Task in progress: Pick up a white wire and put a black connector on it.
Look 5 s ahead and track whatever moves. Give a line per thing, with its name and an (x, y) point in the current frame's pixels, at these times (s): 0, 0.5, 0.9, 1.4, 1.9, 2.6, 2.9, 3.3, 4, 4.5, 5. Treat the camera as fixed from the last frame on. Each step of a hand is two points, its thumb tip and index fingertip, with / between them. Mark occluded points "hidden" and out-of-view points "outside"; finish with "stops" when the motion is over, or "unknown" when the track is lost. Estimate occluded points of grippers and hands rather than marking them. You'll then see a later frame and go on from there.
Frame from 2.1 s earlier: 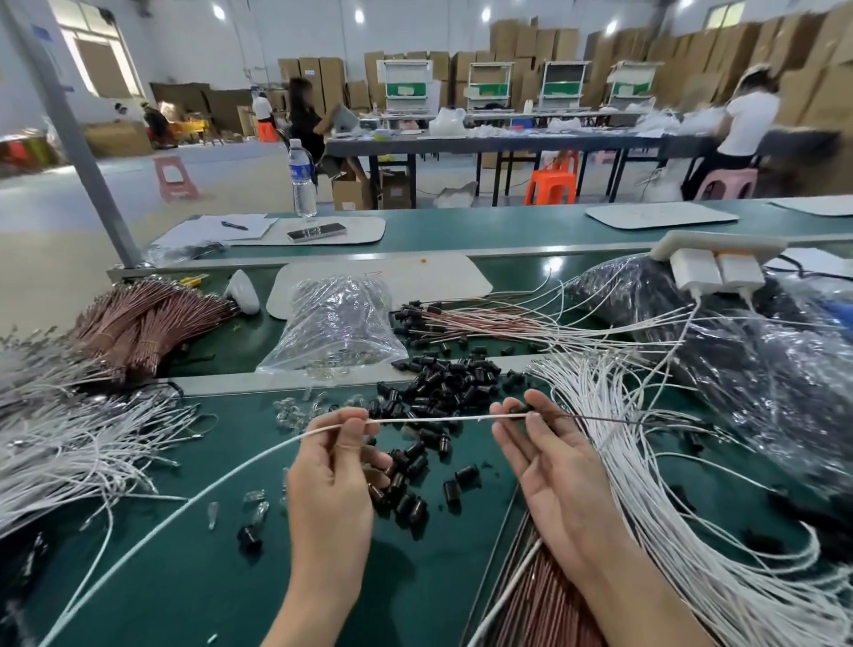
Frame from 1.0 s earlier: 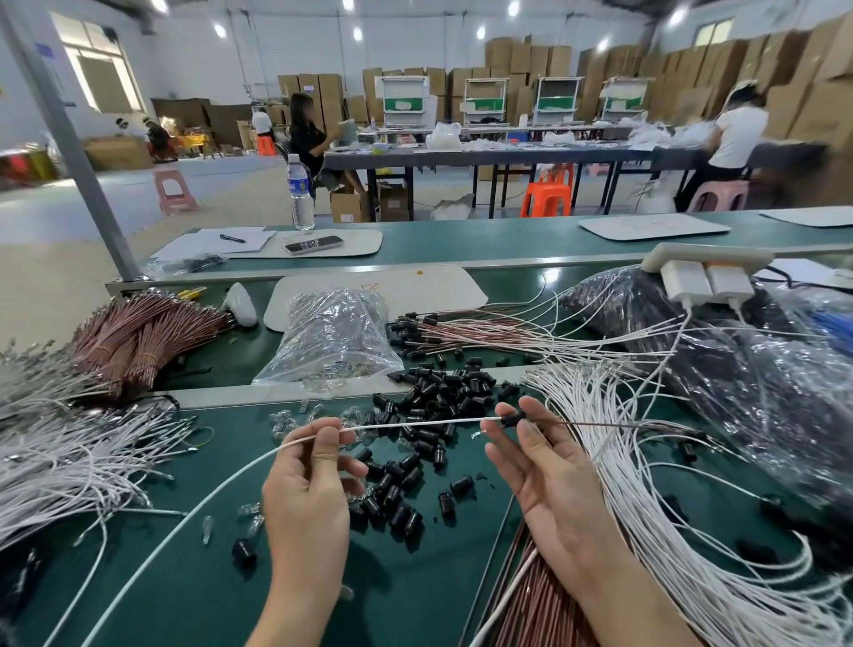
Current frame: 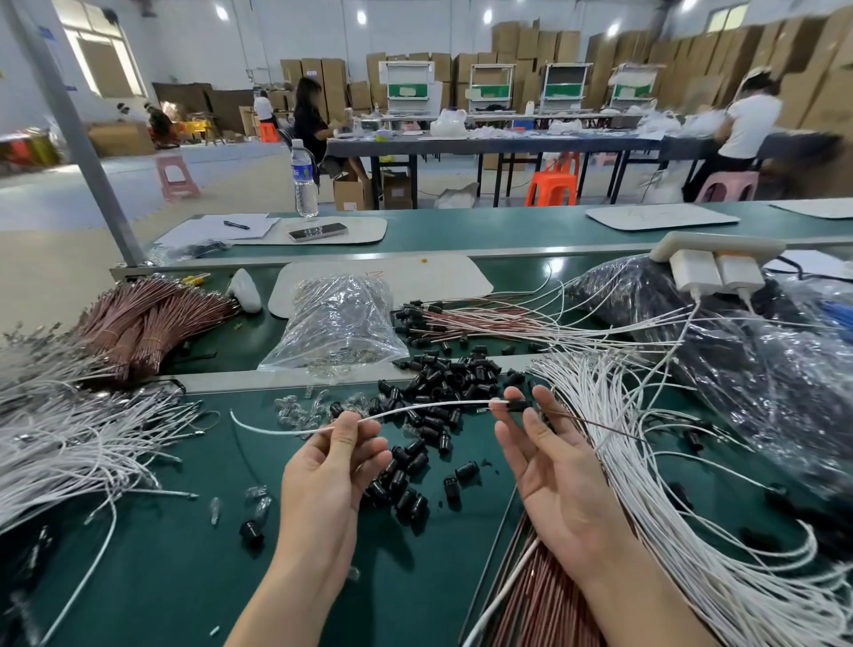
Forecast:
white wire: (373, 416) (403, 421) (433, 437) (420, 433) (451, 394) (520, 434) (522, 431) (522, 434) (523, 430) stops
black connector: (517, 406) (488, 415) (446, 440) (432, 435) (352, 408) (457, 445) (464, 439) (456, 441) (463, 445) (471, 452) (471, 447)
brown wire: (602, 426) (558, 425) (534, 437) (522, 438) (452, 400) (526, 419) (535, 420) (539, 422) (536, 417) stops
left hand: (348, 413)/(367, 420) (384, 412)/(398, 424) (425, 431)/(435, 433) (418, 434)/(425, 421) (334, 406)/(348, 404) (439, 444)/(454, 439) (438, 447)/(445, 445) (432, 443)/(445, 457) (433, 447)/(447, 463) (440, 459)/(451, 470) (440, 463)/(449, 468)
right hand: (524, 416)/(524, 388) (495, 427)/(488, 396) (457, 445)/(445, 422) (468, 430)/(452, 431) (589, 386)/(569, 387) (476, 429)/(458, 420) (489, 423)/(470, 413) (465, 445)/(457, 425) (468, 445)/(463, 432) (452, 469)/(456, 435) (450, 458)/(457, 424)

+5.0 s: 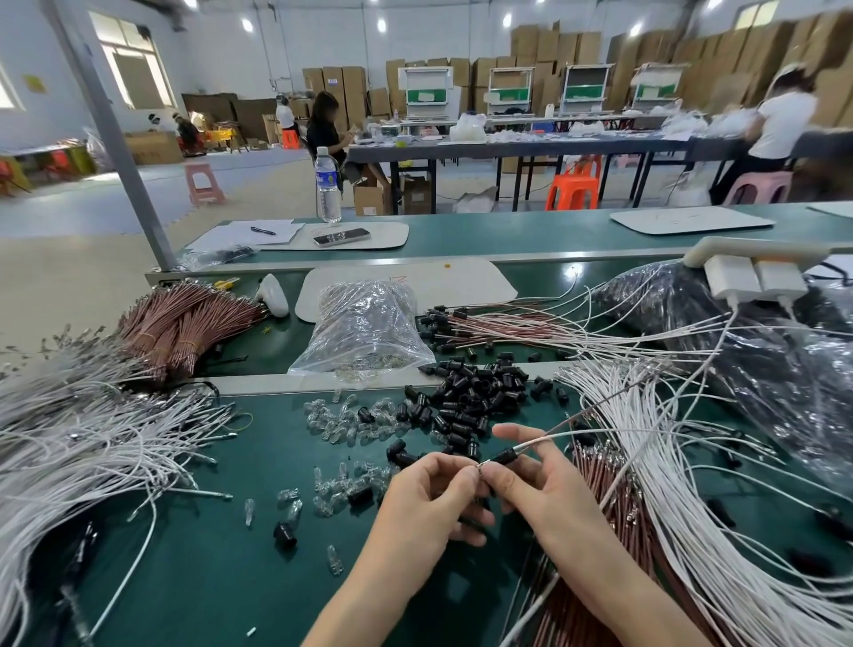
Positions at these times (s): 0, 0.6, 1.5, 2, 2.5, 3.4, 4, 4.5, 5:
black connector: (504, 456) (513, 449) (529, 440) (529, 439) (531, 436) (529, 439) (523, 446) (520, 450) (516, 447)
brown wire: (566, 422) (574, 426) (584, 418) (584, 418) (578, 422) (578, 425) (575, 430) (572, 439) (567, 433)
small clear bulb: hidden hidden hidden hidden (467, 438) (485, 456) (484, 458) (483, 463) (480, 454)
left hand: (472, 471)/(480, 477) (471, 465)/(481, 475) (405, 464)/(399, 446) (396, 454)/(390, 452) (462, 448)/(472, 425) (486, 469)/(492, 447) (482, 473)/(487, 449) (477, 473)/(487, 450) (482, 467)/(486, 452)
right hand: (482, 466)/(489, 432) (487, 464)/(492, 418) (504, 460)/(503, 433) (503, 455)/(504, 429) (508, 451)/(505, 424) (504, 448)/(505, 429) (501, 455)/(502, 436) (495, 461)/(495, 444) (495, 457)/(484, 438)

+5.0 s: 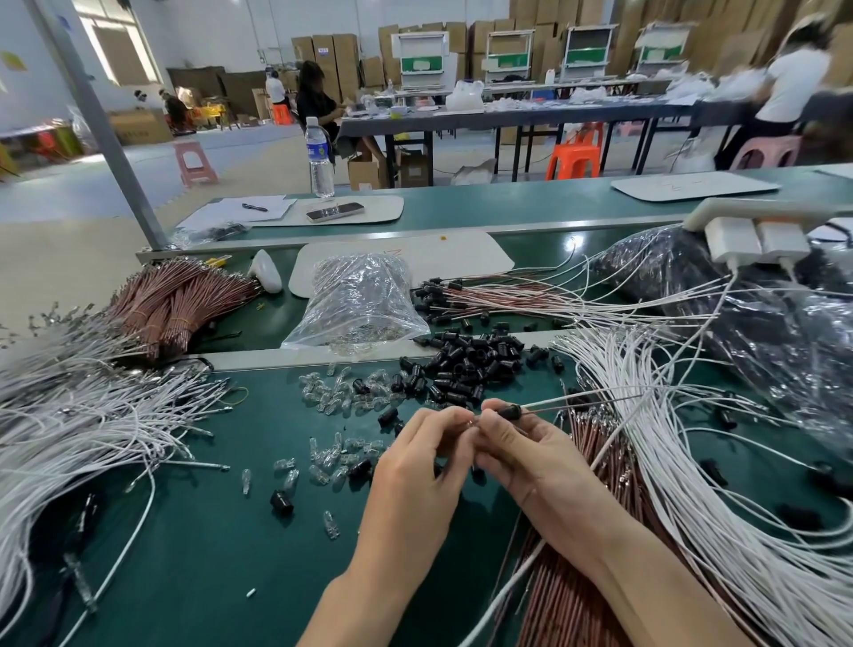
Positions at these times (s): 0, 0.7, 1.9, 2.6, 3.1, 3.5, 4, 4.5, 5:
white wire: (560, 407) (560, 409) (548, 387) (544, 411) (534, 419) (532, 422) (528, 422) (533, 422) (481, 385)
black connector: (509, 412) (512, 415) (488, 407) (471, 416) (445, 432) (438, 423) (431, 425) (429, 425) (360, 386)
brown wire: (560, 398) (560, 404) (548, 391) (548, 408) (543, 414) (538, 416) (535, 416) (536, 418) (474, 382)
left hand: (476, 433)/(480, 419) (471, 437)/(479, 419) (463, 426)/(464, 420) (460, 425)/(461, 409) (465, 427)/(462, 432) (456, 419)/(450, 433) (449, 419)/(450, 443) (444, 420)/(442, 455) (383, 384)/(396, 379)
right hand: (487, 422)/(477, 404) (489, 428)/(484, 407) (502, 405)/(483, 399) (490, 408)/(481, 403) (489, 414)/(473, 416) (492, 415)/(475, 418) (487, 416)/(470, 423) (484, 415)/(469, 422) (547, 382)/(526, 375)

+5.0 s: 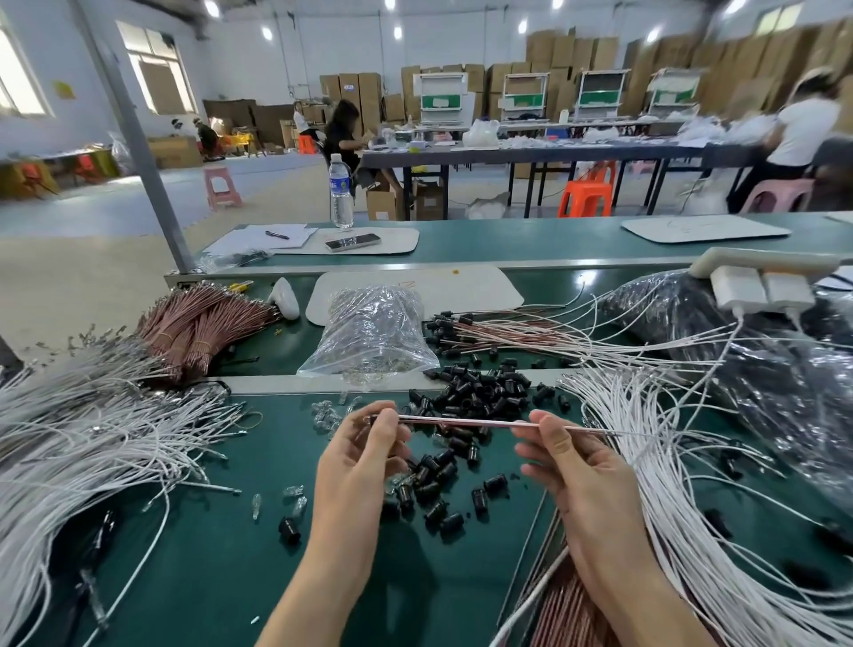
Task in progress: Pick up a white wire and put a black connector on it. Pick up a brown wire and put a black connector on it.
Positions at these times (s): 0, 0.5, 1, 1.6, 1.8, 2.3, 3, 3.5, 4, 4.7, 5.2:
white wire: (486, 423) (504, 289) hidden hidden hidden hidden hidden hidden hidden hidden hidden
black connector: (372, 419) (445, 284) hidden hidden hidden hidden hidden hidden hidden hidden hidden
brown wire: (480, 420) (500, 288) hidden hidden hidden hidden hidden hidden hidden hidden hidden
brown wire: hidden hidden hidden hidden (525, 441) (345, 420) (364, 418) (375, 422) (432, 436) (505, 426) (584, 392)
black connector: hidden hidden hidden hidden hidden hidden (487, 426) (481, 428) (461, 442) (481, 425) (531, 408)
left hand: (394, 419)/(406, 413) (441, 282)/(431, 299) (532, 508)/(496, 538) (516, 525)/(524, 532) (497, 470)/(487, 483) (374, 426)/(379, 417) (375, 419)/(380, 411) (391, 423)/(394, 415) (437, 437)/(448, 436) (415, 430)/(420, 429) (452, 454)/(456, 448)
right hand: (550, 424)/(530, 416) (553, 299)/(554, 319) (593, 373)/(576, 360) (579, 412)/(564, 393) (589, 401)/(577, 381) (469, 446)/(474, 430) (492, 432)/(488, 412) (481, 440)/(480, 417) (460, 451)/(461, 426) (479, 437)/(478, 410) (518, 415)/(517, 394)

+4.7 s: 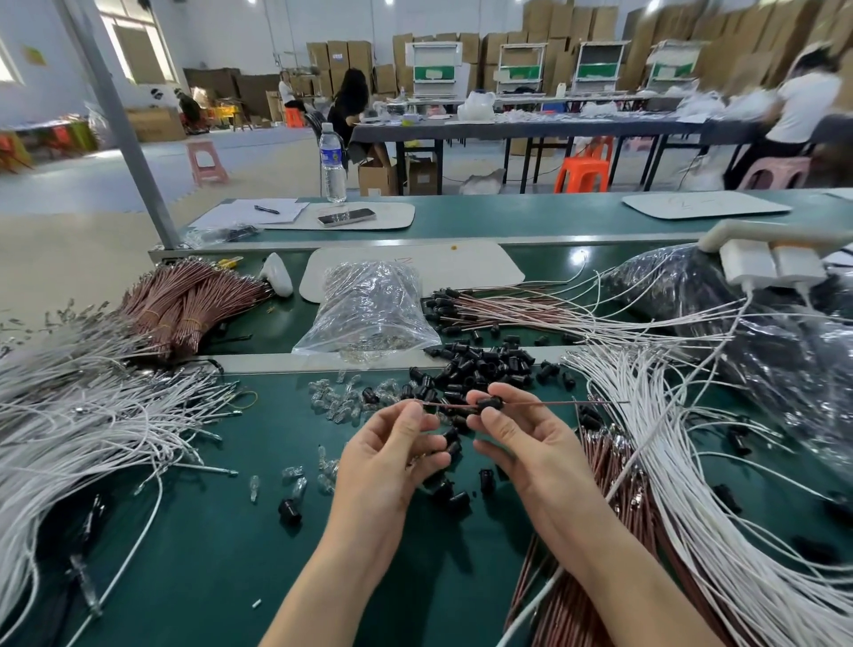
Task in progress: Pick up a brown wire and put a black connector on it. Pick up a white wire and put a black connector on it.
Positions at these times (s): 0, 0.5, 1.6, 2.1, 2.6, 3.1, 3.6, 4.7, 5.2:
brown wire: (513, 404) (596, 369) (836, 433) (819, 408) (676, 363) (639, 363) hidden (553, 386) (574, 353)
black connector: (489, 403) (540, 385) (726, 398) (701, 382) (605, 380) (562, 388) (525, 406) (542, 424) (562, 401)
white wire: hidden hidden hidden (618, 357) (444, 435) (449, 482) (412, 377) (412, 445) (421, 449)
left hand: (419, 409)/(424, 407) (458, 433)/(461, 427) (617, 416)/(619, 424) (599, 300)/(604, 324) (468, 317)/(460, 341) (502, 380)/(498, 402) (337, 296)/(353, 300) (472, 443)/(476, 433) (471, 449)/(478, 440)
right hand: (486, 415)/(485, 388) (526, 393)/(525, 371) (710, 392)/(731, 377) (678, 379)/(696, 360) (585, 380)/(591, 365) (549, 391)/(547, 374) (523, 414)/(512, 391) (535, 415)/(534, 403) (554, 382)/(531, 377)

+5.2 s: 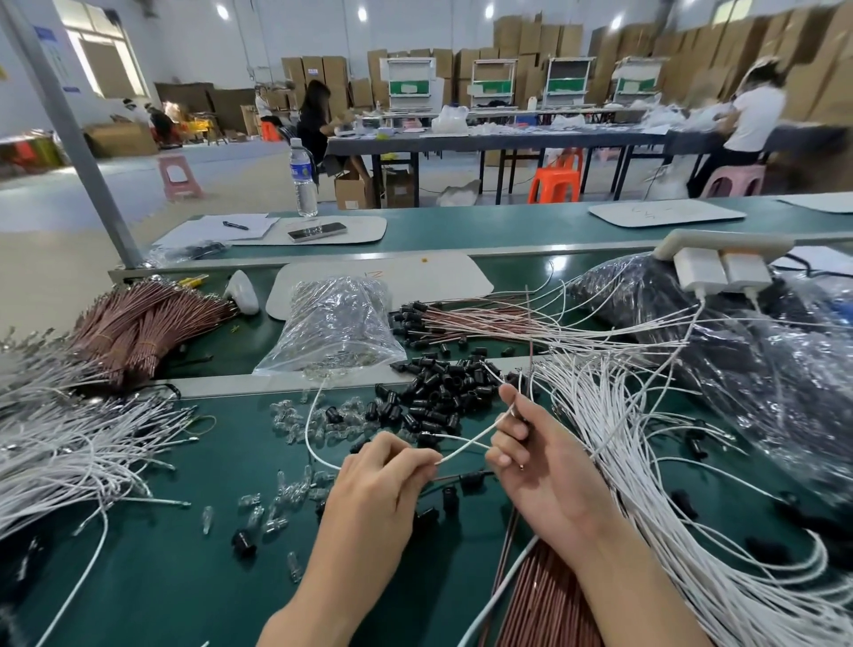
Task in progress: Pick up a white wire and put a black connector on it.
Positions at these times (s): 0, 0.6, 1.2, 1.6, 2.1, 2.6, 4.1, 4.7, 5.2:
brown wire: (530, 367) (512, 347) (478, 358) (494, 354) (509, 356) (509, 357) (534, 360) (513, 361) (506, 358)
black connector: (520, 415) hidden hidden hidden hidden (520, 431) (507, 405) (495, 409) (484, 411)
white wire: (380, 471) (369, 500) (359, 495) (360, 496) (364, 494) (357, 496) stops
left hand: (431, 468)/(439, 458) (460, 467)/(458, 468) (440, 464)/(440, 468) (450, 469)/(446, 475) (444, 474)/(443, 481) (439, 477)/(433, 490) (446, 464)/(443, 468) stops
right hand: (512, 396)/(489, 392) (482, 407)/(462, 392) (476, 409)/(449, 410) (480, 404)/(476, 416) (482, 413)/(516, 442) (477, 413)/(485, 442) (511, 402)/(495, 384) (497, 404)/(481, 390) (489, 409)/(470, 394)

